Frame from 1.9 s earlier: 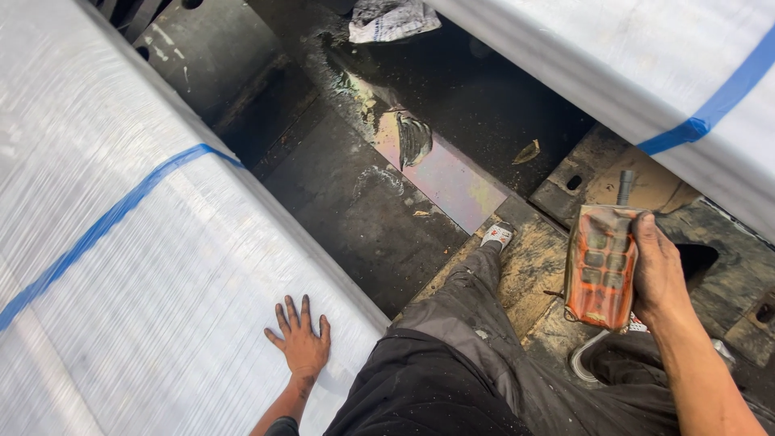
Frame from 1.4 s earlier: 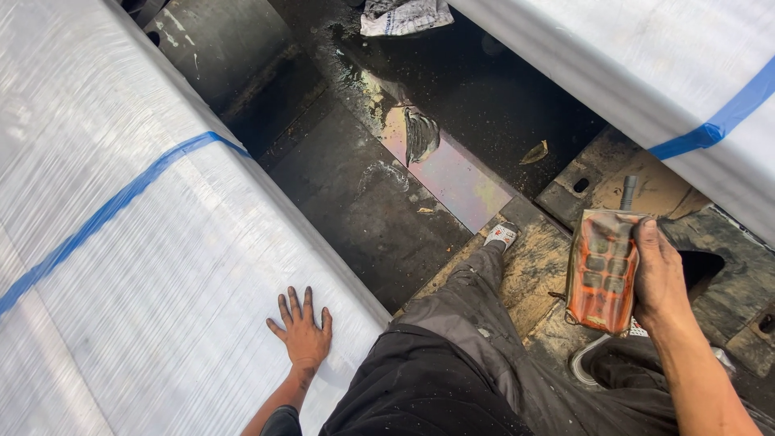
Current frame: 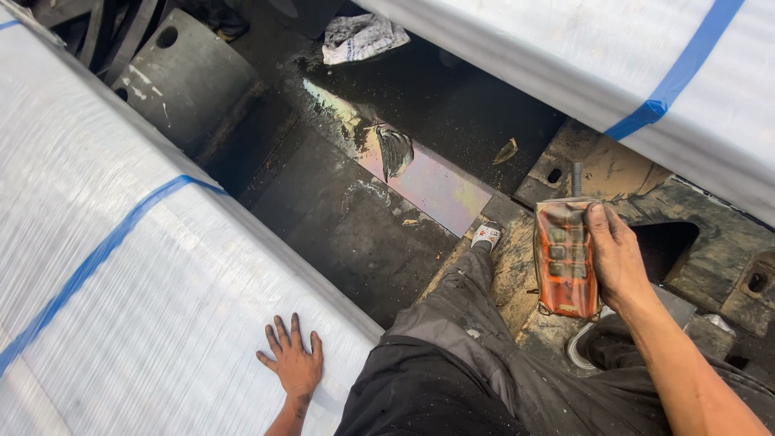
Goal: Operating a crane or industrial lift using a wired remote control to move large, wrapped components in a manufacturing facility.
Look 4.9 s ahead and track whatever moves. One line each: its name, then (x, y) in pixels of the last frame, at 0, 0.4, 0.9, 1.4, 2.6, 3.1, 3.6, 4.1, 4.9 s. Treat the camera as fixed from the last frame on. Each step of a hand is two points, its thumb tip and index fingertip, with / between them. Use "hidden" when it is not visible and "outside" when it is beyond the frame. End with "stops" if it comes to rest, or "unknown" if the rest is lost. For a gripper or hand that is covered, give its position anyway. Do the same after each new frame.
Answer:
orange crane remote control in plastic cover: (567, 258) (566, 256) (569, 258) (569, 261) (567, 265) (556, 272) (552, 272) (567, 276) (552, 274)
left hand: (315, 335)/(294, 316) (314, 336)/(294, 318) (315, 332)/(294, 314) (314, 333)/(293, 315) (311, 334)/(291, 315) (304, 341)/(283, 323) (295, 348)/(273, 331) (295, 342)/(275, 325) (313, 328)/(280, 319)
right hand: (598, 208)/(575, 207) (596, 205)/(573, 207) (598, 209)/(578, 209) (602, 208)/(581, 207) (601, 215)/(583, 214) (582, 226)/(567, 234) (572, 231)/(573, 227) (587, 233)/(569, 233) (571, 233)/(566, 238)

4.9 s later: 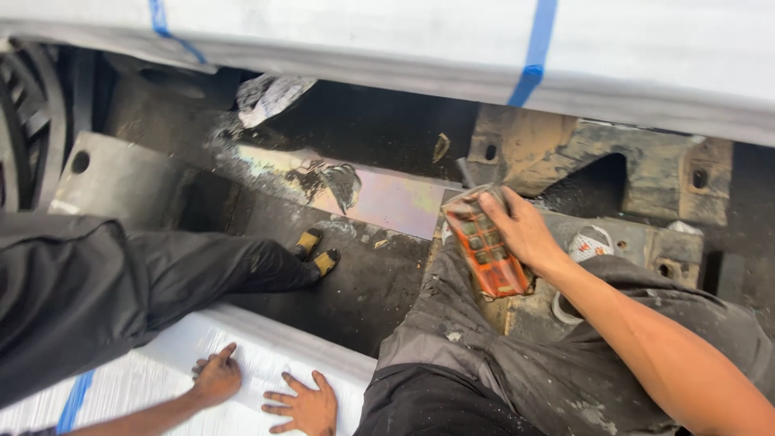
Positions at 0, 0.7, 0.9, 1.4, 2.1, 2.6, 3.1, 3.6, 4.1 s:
orange crane remote control in plastic cover: (487, 242) (494, 243) (493, 244) (493, 242) (497, 247) (515, 239) (510, 241) stops
left hand: (313, 372)/(279, 376) (320, 362)/(287, 363) stops
right hand: (484, 200)/(491, 204) (494, 192)/(484, 196) (492, 194)/(482, 199) (491, 191)/(484, 197) (498, 191)/(485, 196) (511, 185)/(499, 193) (513, 186)/(499, 190) (509, 190)/(502, 191) (505, 192)/(498, 195)

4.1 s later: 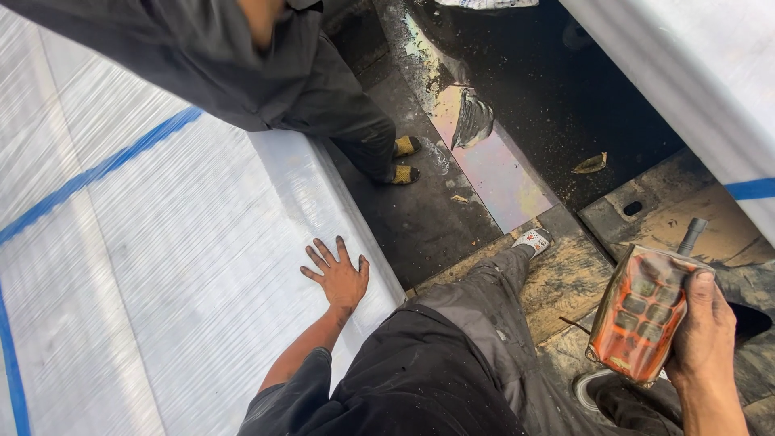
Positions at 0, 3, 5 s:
orange crane remote control in plastic cover: (643, 315) (629, 325) hidden
right hand: (705, 272)/(672, 265) (681, 285)/(647, 280) unknown

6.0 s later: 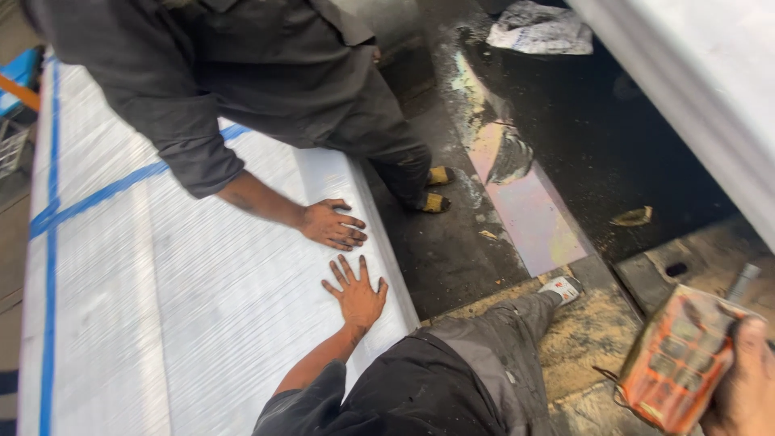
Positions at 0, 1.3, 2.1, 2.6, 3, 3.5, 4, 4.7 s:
orange crane remote control in plastic cover: (678, 361) (670, 361) (632, 356) (606, 357) (601, 358) (605, 358) stops
right hand: (759, 323)/(717, 313) (750, 322)/(710, 310) (691, 312)/(663, 307) (657, 311)/(631, 307) (649, 312)/(622, 309) (658, 312)/(631, 311) (661, 312)/(631, 309) (658, 318)/(629, 312)

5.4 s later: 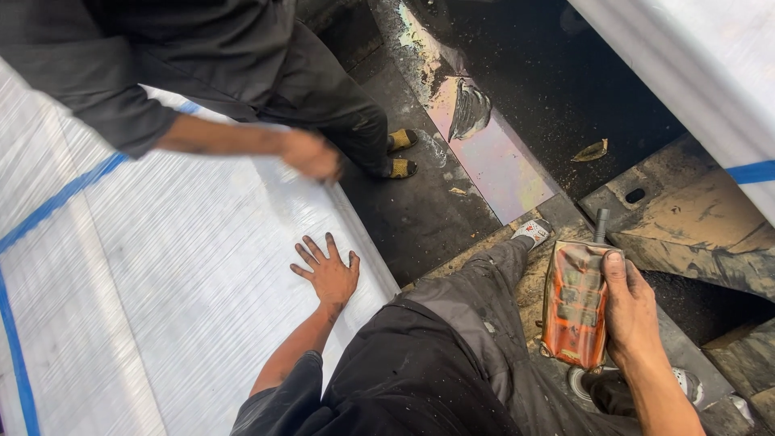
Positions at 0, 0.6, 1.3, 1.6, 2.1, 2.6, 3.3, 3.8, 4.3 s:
orange crane remote control in plastic cover: (578, 303) (581, 303) (582, 301) (592, 300) (605, 293) (570, 299) (553, 305) (551, 304) (544, 303)
left hand: (352, 254)/(326, 236) (353, 255)/(326, 235) (353, 253)/(326, 233) (351, 254)/(325, 234) (488, 272)/(490, 263) (541, 295)/(551, 276) (551, 318)/(566, 306) (548, 318)/(562, 303) (540, 320)/(555, 301)
right hand: (615, 254)/(592, 254) (619, 257)/(596, 255) (622, 256)/(600, 252) (637, 253)/(614, 249) (657, 249)/(631, 243) (608, 254)/(588, 251) (590, 266)/(576, 267) (587, 269)/(575, 266) (574, 269)/(573, 264)

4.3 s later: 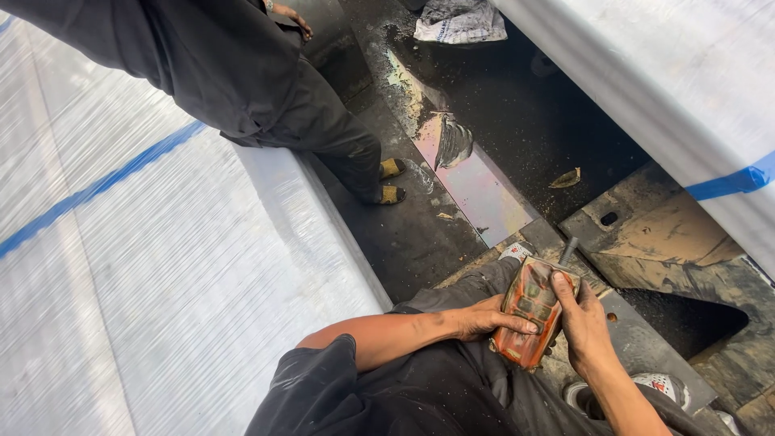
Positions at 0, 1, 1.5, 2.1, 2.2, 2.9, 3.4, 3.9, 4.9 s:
right hand: (559, 278)/(558, 275) (544, 274)/(559, 276) (542, 275)/(569, 278) (548, 275)/(553, 277) (546, 276)/(554, 277) (544, 276)/(548, 277) stops

